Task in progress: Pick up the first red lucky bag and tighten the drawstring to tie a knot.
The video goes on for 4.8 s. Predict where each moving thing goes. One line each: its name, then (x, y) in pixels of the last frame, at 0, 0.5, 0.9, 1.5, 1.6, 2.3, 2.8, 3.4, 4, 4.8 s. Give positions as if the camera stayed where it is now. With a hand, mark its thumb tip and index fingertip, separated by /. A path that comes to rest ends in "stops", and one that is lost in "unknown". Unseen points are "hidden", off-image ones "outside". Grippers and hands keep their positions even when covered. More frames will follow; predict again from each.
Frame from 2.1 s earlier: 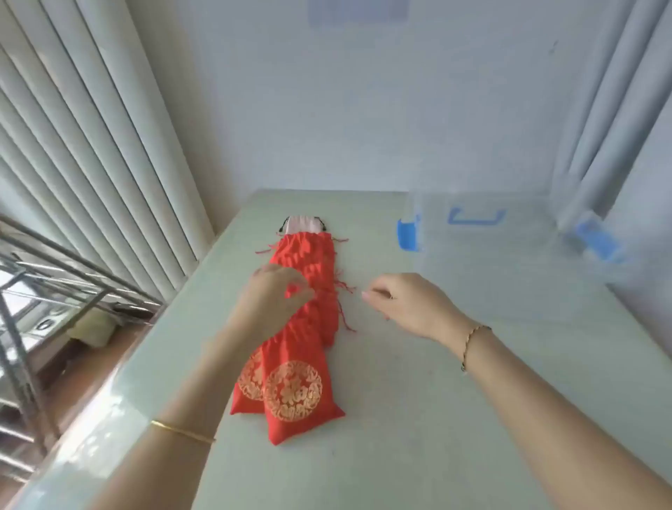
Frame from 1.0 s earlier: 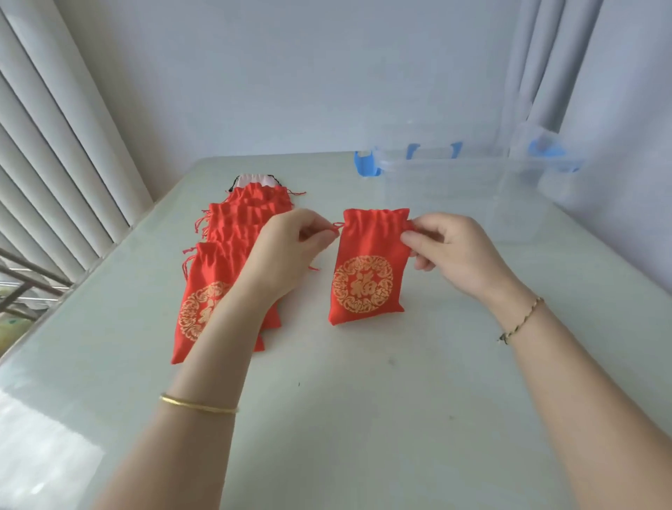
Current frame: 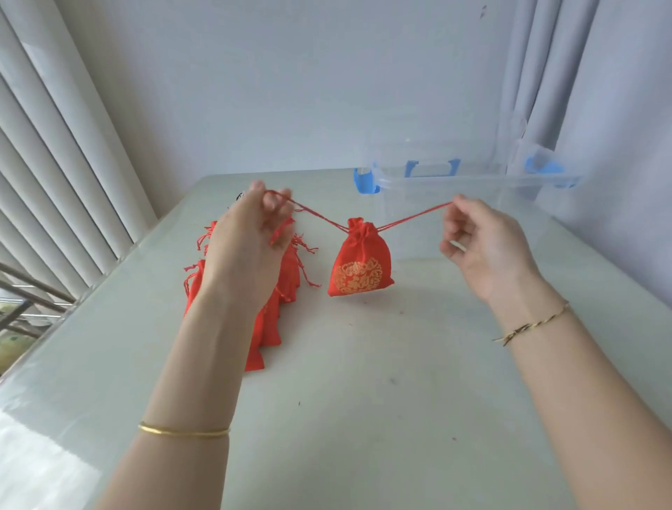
red drawstring lucky bag with gold emblem: (360, 263) (362, 277) (364, 277) (367, 276) (372, 279) (376, 276) (381, 266) (377, 272) (373, 272) (377, 267)
left hand: (264, 187)/(269, 207) (381, 203)/(383, 210) (383, 194)/(379, 211) (376, 209)/(379, 197) (379, 211)/(389, 196) (372, 191)/(385, 182) (345, 192)/(360, 202) (383, 214)/(382, 226) (359, 208)/(364, 215) (375, 214)/(373, 211)
right hand: (450, 196)/(450, 211) (382, 166)/(383, 196) (395, 166)/(373, 193) (397, 196)/(388, 214) (393, 189)/(374, 199) (399, 186)/(412, 204) (403, 208)/(418, 219) (401, 168)/(383, 199) (368, 223)/(364, 218) (374, 219)/(377, 221)

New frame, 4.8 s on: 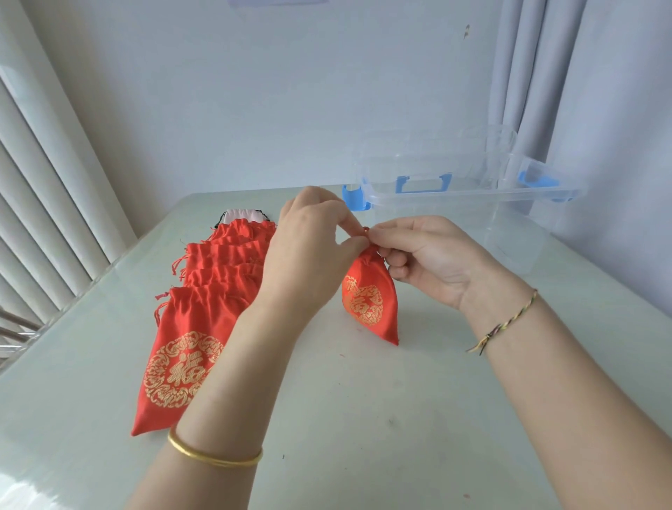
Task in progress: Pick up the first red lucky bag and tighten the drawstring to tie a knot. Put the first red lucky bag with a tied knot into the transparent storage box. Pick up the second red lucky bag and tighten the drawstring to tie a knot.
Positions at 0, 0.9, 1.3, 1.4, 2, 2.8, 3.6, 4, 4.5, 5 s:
red drawstring lucky bag with gold emblem: (370, 292) (381, 245) (401, 153) (399, 158) (400, 210) (405, 245) stops
red drawstring lucky bag with gold emblem: (185, 355) (185, 355) (185, 355) (185, 355) (185, 355) (185, 355) (191, 362) (377, 289) (376, 283) (369, 282)
left hand: (366, 234)/(363, 230) (341, 189)/(347, 190) (343, 183)/(347, 177) (338, 183)/(342, 176) (342, 186)/(347, 181) (272, 216)/(280, 211) (240, 275)/(234, 274) (332, 266)/(337, 260) (327, 251)/(334, 253) (300, 232)/(300, 240)
right hand: (365, 239)/(368, 241) (383, 201)/(385, 195) (412, 124)/(397, 119) (408, 132)/(396, 126) (406, 171)/(402, 172) (387, 141)/(371, 132) (248, 299)/(252, 281) (388, 245)/(383, 247) (424, 252)/(413, 259) (433, 231)/(437, 245)

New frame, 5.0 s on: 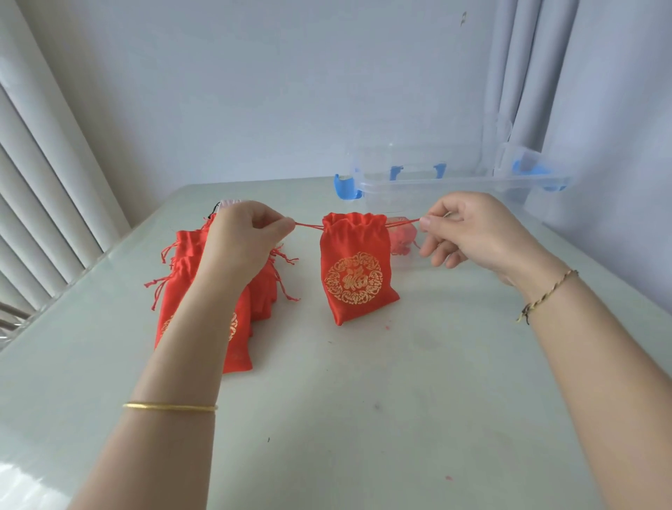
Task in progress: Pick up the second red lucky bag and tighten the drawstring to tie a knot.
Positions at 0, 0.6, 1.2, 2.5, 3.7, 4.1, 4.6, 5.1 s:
red drawstring lucky bag with gold emblem: (357, 267) (361, 244) (359, 285) (359, 299) (348, 294) (352, 297) (357, 285) (360, 289)
left hand: (289, 218)/(289, 226) (246, 171)/(247, 190) (381, 215)/(383, 226) (351, 207)/(384, 181) (349, 199)/(372, 168) (353, 199)/(374, 177) (326, 192)/(344, 206) (334, 191)/(341, 215)
right hand: (422, 217)/(425, 231) (455, 185)/(461, 191) (389, 151)/(375, 188) (365, 213)/(358, 217) (358, 217)/(353, 225) (372, 208)/(371, 216) (409, 172)/(421, 207) (406, 175)/(413, 202)

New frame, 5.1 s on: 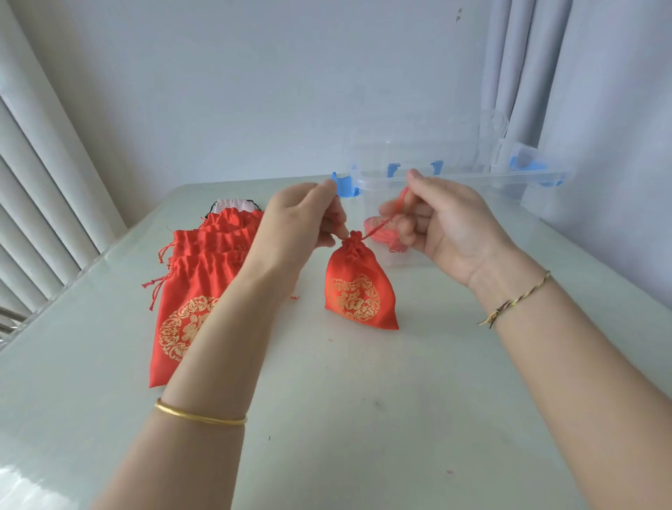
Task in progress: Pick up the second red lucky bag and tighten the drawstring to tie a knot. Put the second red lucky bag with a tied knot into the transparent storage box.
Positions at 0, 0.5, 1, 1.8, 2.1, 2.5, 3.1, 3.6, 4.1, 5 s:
red drawstring lucky bag with gold emblem: (359, 286) (364, 293) (359, 288) (362, 287) (368, 284) (368, 281) (365, 284) (403, 82) (385, 155) (398, 220)
left hand: (331, 188)/(339, 212) (380, 220)/(379, 235) (354, 206)/(355, 216) (346, 211)/(356, 205) (357, 211)/(365, 212) (347, 205)/(347, 209) (350, 212)/(355, 222) (332, 176)/(338, 170) (321, 177)/(325, 172) (222, 245)/(219, 242)
right hand: (403, 171)/(411, 198) (391, 165)/(377, 197) (348, 230)/(363, 216) (362, 221)/(370, 225) (366, 217)/(383, 226) (366, 224)/(369, 224) (355, 248)/(367, 246) (431, 18)/(436, 39) (396, 133)/(383, 135) (311, 240)/(276, 247)

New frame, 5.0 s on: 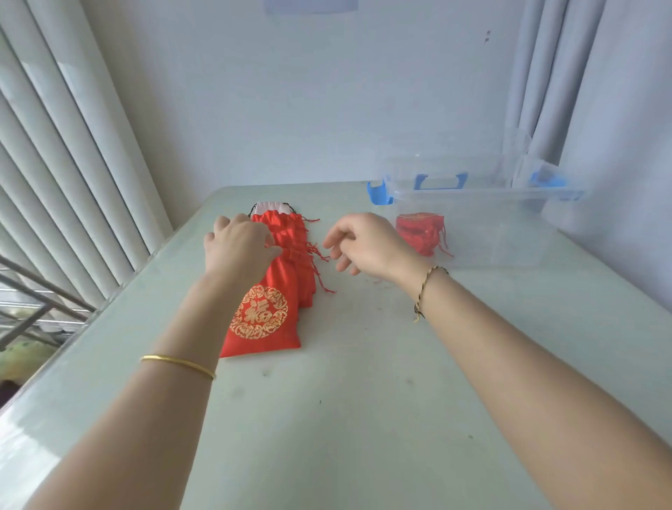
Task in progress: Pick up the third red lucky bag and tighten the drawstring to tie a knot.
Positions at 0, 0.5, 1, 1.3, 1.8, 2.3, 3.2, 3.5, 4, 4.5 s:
red drawstring lucky bag with gold emblem: (260, 307) (326, 295) (400, 274) (400, 275) (399, 273) (405, 254) (406, 275) (406, 270) (406, 278) (403, 278)
left hand: (276, 243)/(272, 241) (344, 239)/(340, 234) (376, 237)/(385, 226) (367, 244)/(377, 235) (340, 222)/(339, 230) (310, 202)/(317, 227) (420, 215)/(426, 221) (407, 203)/(418, 205) (416, 214)/(441, 196) (399, 197)/(412, 194)
right hand: (355, 242)/(325, 247) (348, 257)/(354, 263) (434, 247)/(437, 250) (453, 238)/(454, 247) (467, 222)/(471, 237) (498, 212)/(508, 217) (437, 184)/(420, 212) (423, 204)/(430, 226) (417, 213)/(407, 222) (435, 196)/(437, 218)

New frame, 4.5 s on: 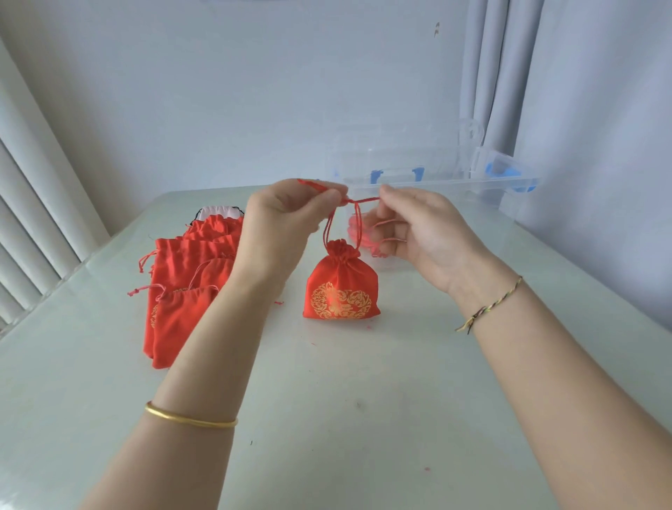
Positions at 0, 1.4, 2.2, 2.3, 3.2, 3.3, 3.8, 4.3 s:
red drawstring lucky bag with gold emblem: (341, 286) (340, 296) (341, 291) (343, 290) (353, 281) (348, 279) (346, 290) (368, 112)
left hand: (335, 191)/(348, 187) (340, 210)/(350, 222) (313, 198)/(307, 186) (318, 194)/(310, 173) (328, 210)/(332, 217) (322, 210)/(327, 216) (335, 221)/(338, 232) (300, 172)/(303, 178)
right hand: (377, 189)/(380, 214) (363, 219)/(362, 218) (346, 229)/(344, 237) (349, 227)/(352, 236) (360, 225)/(362, 229) (373, 221)/(379, 225) (334, 252)/(335, 245) (401, 53)/(390, 44)

